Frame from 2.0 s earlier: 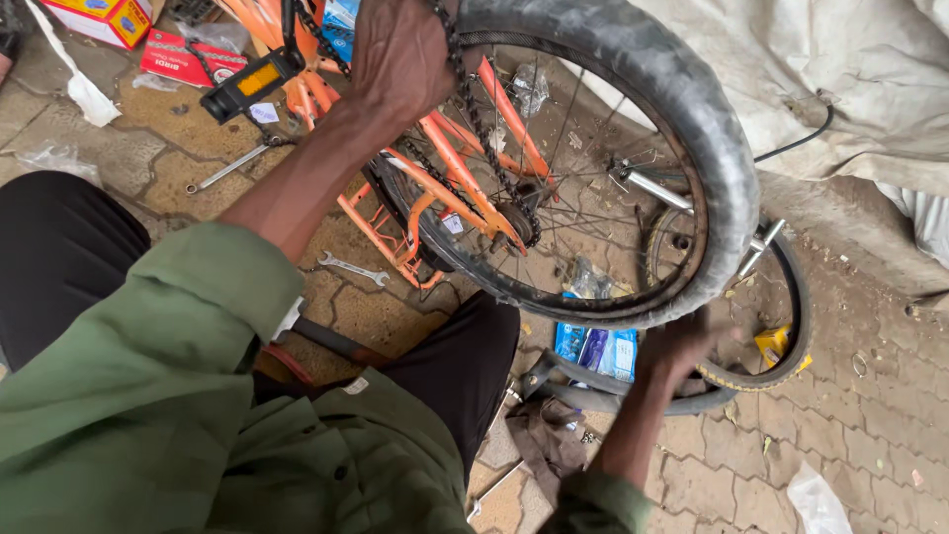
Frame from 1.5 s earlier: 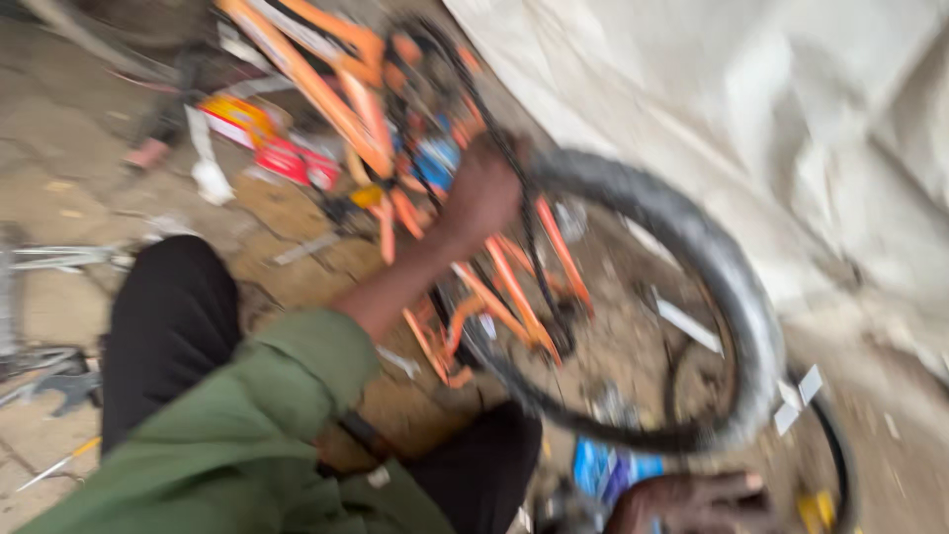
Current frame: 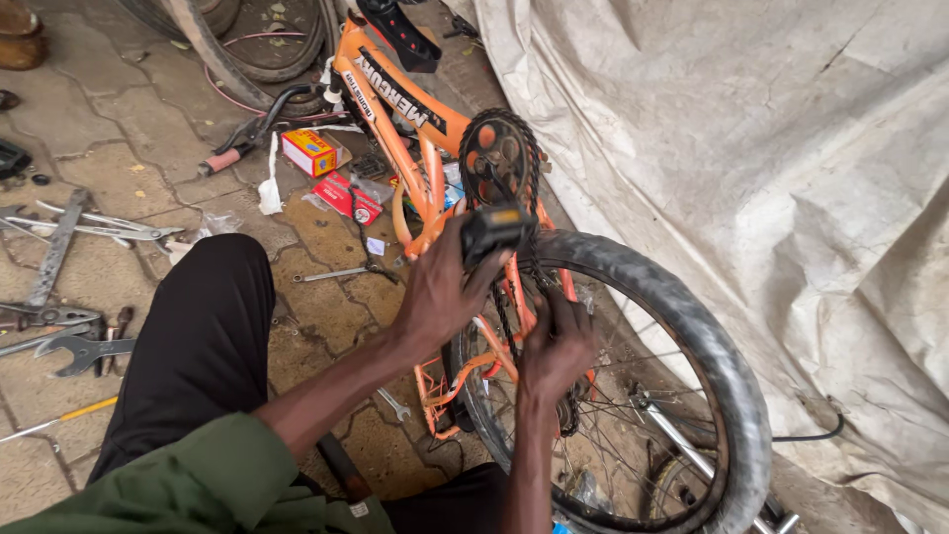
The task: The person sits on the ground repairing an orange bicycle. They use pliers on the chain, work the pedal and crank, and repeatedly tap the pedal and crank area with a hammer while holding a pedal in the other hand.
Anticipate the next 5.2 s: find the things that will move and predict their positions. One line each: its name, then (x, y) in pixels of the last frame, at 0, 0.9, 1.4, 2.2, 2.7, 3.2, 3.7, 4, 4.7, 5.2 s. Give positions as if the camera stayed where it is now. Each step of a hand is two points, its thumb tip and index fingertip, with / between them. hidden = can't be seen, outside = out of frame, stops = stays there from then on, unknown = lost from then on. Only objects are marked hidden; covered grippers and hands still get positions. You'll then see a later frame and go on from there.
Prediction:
orange bicycle frame: (442, 208) (435, 222) (436, 221) (438, 220) (440, 219) (442, 217) (449, 212) (449, 212) (456, 220) (447, 228)
black pedal and crank with chainring: (497, 227) (456, 59) (432, 69) (401, 81) (407, 228) (404, 221) (410, 236) (414, 250) (407, 231) (400, 257)
black bicycle chain: (526, 274) (545, 257) (545, 309) (545, 317) (558, 308) (535, 335) (471, 366) (443, 321) (452, 241) (496, 255)
left hand: (501, 251)/(474, 207) (466, 81)/(441, 54) unknown
right hand: (542, 297)/(549, 288) (573, 333)/(581, 318) (576, 416)/(587, 403) (581, 425)/(592, 412) (608, 413)/(621, 402) (559, 475)/(562, 472) (490, 518)/(484, 491) (432, 487)/(444, 465) (424, 290)/(451, 258) (350, 212)/(369, 206)

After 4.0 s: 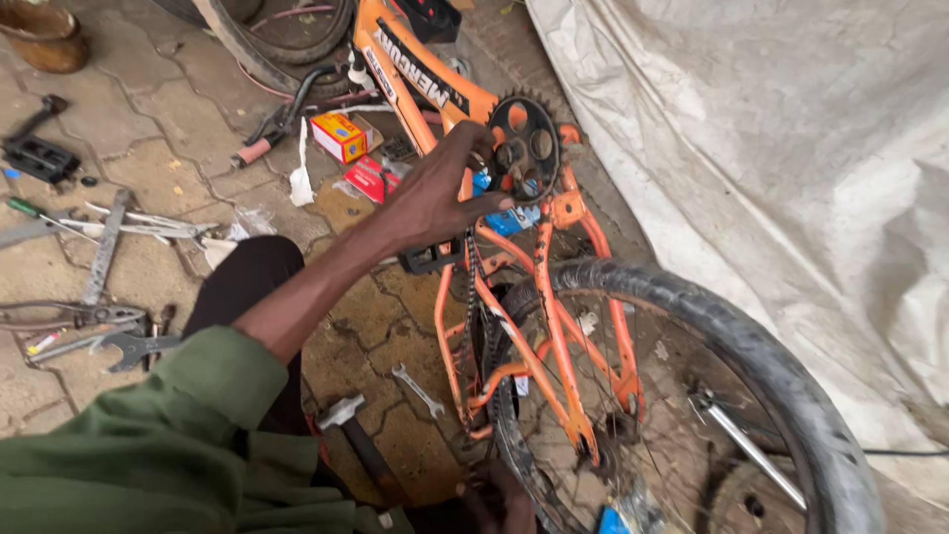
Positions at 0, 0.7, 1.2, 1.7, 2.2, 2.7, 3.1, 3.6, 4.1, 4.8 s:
orange bicycle frame: (474, 215) (483, 212) (478, 218) (476, 237) (531, 221) (512, 227) (518, 220) (539, 213) (534, 211) (500, 213)
black pedal and crank with chainring: (430, 254) (426, 230) (425, 253) (386, 247) (445, 285) (361, 70) (428, 296) (412, 64) (392, 53) (380, 123)
black bicycle chain: (474, 319) (474, 242) (519, 265) (448, 290) (460, 308) stops
bicycle wheel with wide grey tyre: (667, 415) (669, 408) (651, 402) (630, 378) (644, 349) (655, 333) (655, 333) (655, 333) (683, 332) (674, 357)
steel hammer with black handle: (360, 439) hidden hidden hidden (353, 438) (342, 446) (361, 436) (386, 423) (483, 360) (608, 203)
left hand: (505, 204)/(488, 141) (433, 215)/(430, 215) (373, 276)/(386, 261) (332, 221)/(336, 218) (466, 292)/(477, 248) (399, 97)/(376, 95) (464, 311)/(467, 249) (449, 67)/(431, 62) (425, 74)/(418, 33) (418, 131)/(397, 99)
right hand: (465, 491)/(478, 468) (447, 293)/(476, 257) (356, 215)/(380, 205) (353, 367)/(364, 339) (389, 407)/(386, 397) (363, 427)/(369, 425) (350, 447)/(371, 431) (376, 453)/(402, 438) (529, 389)/(546, 342) (602, 249)/(619, 215)

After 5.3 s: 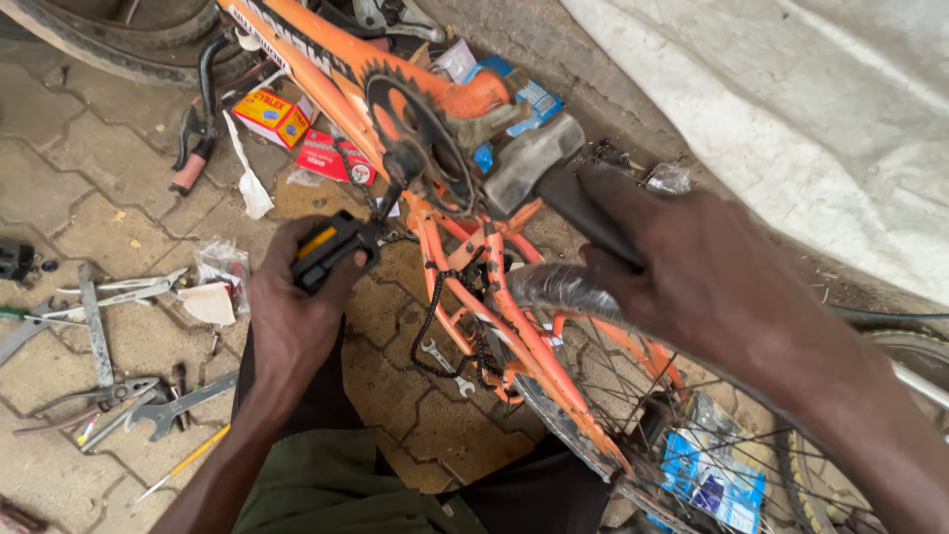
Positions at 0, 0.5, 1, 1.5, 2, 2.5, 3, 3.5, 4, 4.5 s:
orange bicycle frame: (445, 215) (452, 226) (442, 213) (443, 219) (436, 217) (438, 218) (442, 225) (437, 228) (447, 248) (439, 237)
black pedal and crank with chainring: (329, 249) (426, 360) (150, 66) (361, 289) (392, 314) (344, 265) (403, 323) (426, 344) (329, 221) (209, 101)
left hand: (359, 258)/(329, 225) (438, 358)/(421, 305) (219, 88)/(158, 44) (384, 284)/(357, 253) (431, 312)/(398, 260) (370, 266)/(340, 234) (430, 323)/(399, 283) (454, 341)/(423, 297) (374, 223)/(313, 168) (256, 107)/(200, 58)

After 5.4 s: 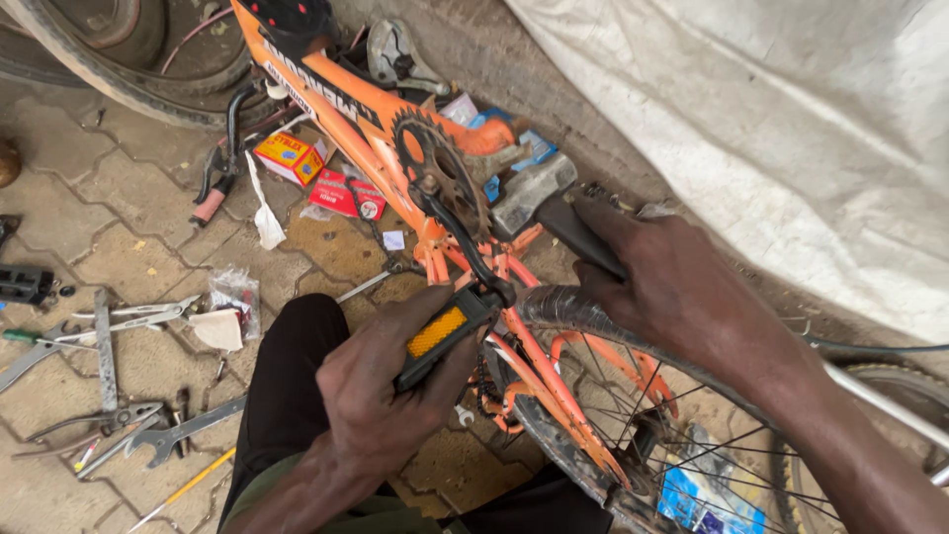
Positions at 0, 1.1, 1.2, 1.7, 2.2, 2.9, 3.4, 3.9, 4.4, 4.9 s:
orange bicycle frame: (442, 245) (371, 252) (370, 251) (390, 241) (411, 233) (413, 236) (428, 232) (436, 225) (440, 222) (446, 226)
black pedal and crank with chainring: (442, 334) (455, 335) (451, 341) (462, 349) (486, 324) (449, 345) (455, 360) (474, 335) (479, 328) (473, 317)
bicycle wheel with wide grey tyre: (664, 433) (687, 447) (689, 446) (692, 448) (708, 483) (761, 414) stops
steel hammer with black handle: (558, 218) (481, 247) (478, 254) (480, 251) (436, 367) (367, 473) (482, 297) (526, 271) (504, 274) (637, 347)
left hand: (472, 333)/(438, 291) (477, 349)/(436, 314) (473, 355)/(442, 320) (470, 366)/(445, 329) (465, 373)/(443, 338) (457, 380)/(435, 344) (473, 373)/(454, 334) (483, 355)/(461, 317) (489, 353)/(467, 329) (481, 344)/(461, 325)
right hand: (580, 274)/(581, 214) (566, 300)/(504, 234) (565, 296)/(507, 225) (579, 283)/(493, 240) (551, 339)/(469, 315) (493, 410)/(437, 408) (583, 336)/(503, 292) (610, 314)/(554, 262) (597, 326)/(551, 270) (612, 371)/(626, 353)

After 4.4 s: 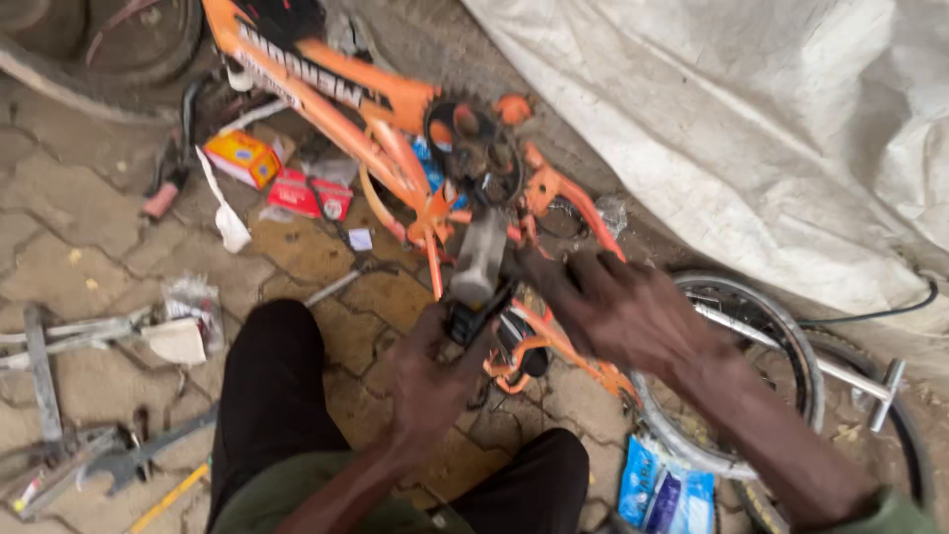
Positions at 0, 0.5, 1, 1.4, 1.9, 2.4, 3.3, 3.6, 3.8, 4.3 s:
orange bicycle frame: (433, 215) (440, 219) (410, 299) (400, 285) (404, 283) (405, 275) (393, 278) (408, 288) (415, 313) (394, 273)
black pedal and crank with chainring: (474, 314) (469, 305) (320, 371) (188, 179) (319, 366) (188, 128) (298, 333) (324, 377) (288, 334) (198, 142)
steel hammer with black handle: (497, 263) (612, 324) (504, 405) (506, 408) (498, 413) (500, 323) (475, 266) stops
left hand: (485, 338)/(463, 317) (478, 329)/(458, 313) (340, 375)/(302, 345) (185, 191)/(138, 179) (337, 357)/(287, 338) (110, 117)/(106, 148) (315, 321)/(279, 314) (361, 369)/(293, 345) (330, 331)/(244, 305) (157, 132)/(149, 154)
right hand: (583, 306)/(542, 257) (592, 347)/(601, 332) (476, 453)/(494, 441) (476, 452)/(504, 441) (468, 450)/(500, 435) (480, 369)/(518, 328) (461, 307)/(494, 254) (466, 315)/(496, 261) stops

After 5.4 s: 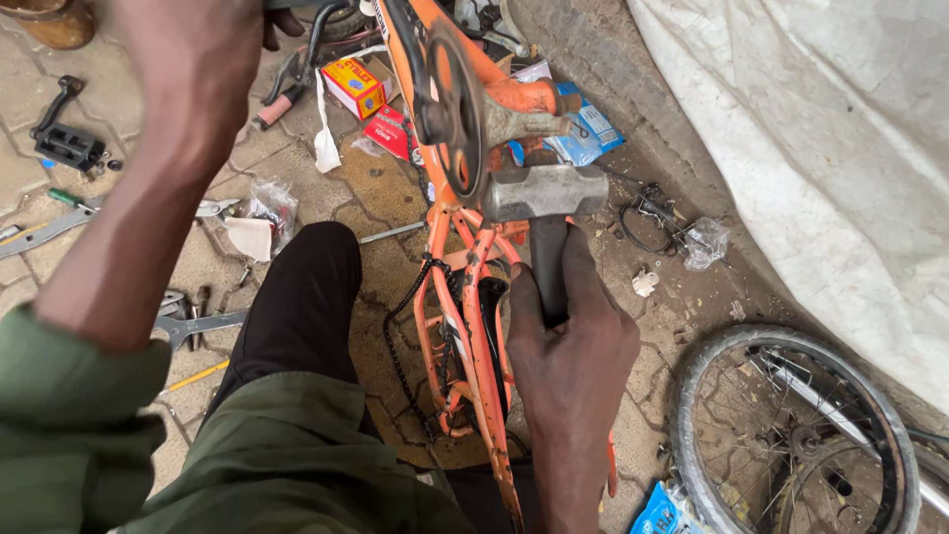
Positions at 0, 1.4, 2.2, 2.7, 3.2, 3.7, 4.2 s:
black pedal and crank with chainring: hidden (289, 36) (363, 291) (329, 204) outside (309, 130) (366, 284)

